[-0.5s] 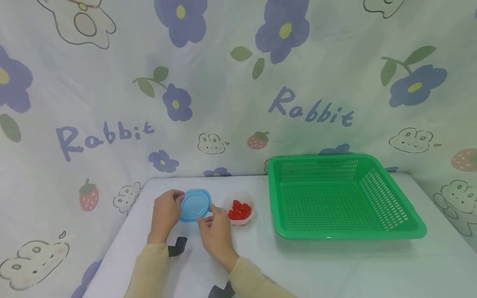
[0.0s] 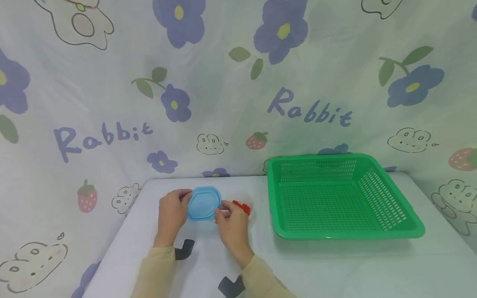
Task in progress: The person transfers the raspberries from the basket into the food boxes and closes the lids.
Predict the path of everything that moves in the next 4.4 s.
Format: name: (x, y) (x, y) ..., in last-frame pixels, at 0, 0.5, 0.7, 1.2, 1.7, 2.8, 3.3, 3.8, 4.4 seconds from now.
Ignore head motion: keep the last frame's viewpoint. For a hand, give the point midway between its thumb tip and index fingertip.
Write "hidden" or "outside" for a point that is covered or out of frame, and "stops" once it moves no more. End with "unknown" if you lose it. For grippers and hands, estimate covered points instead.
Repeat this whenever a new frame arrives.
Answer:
blue plastic lid: (203, 204) (218, 203) (225, 203) (236, 205) stops
left hand: (180, 193) (195, 193) (202, 194) (214, 197) (217, 198) (218, 199) stops
right hand: (210, 206) (225, 205) (231, 205) (240, 206) (241, 209) (239, 202) stops

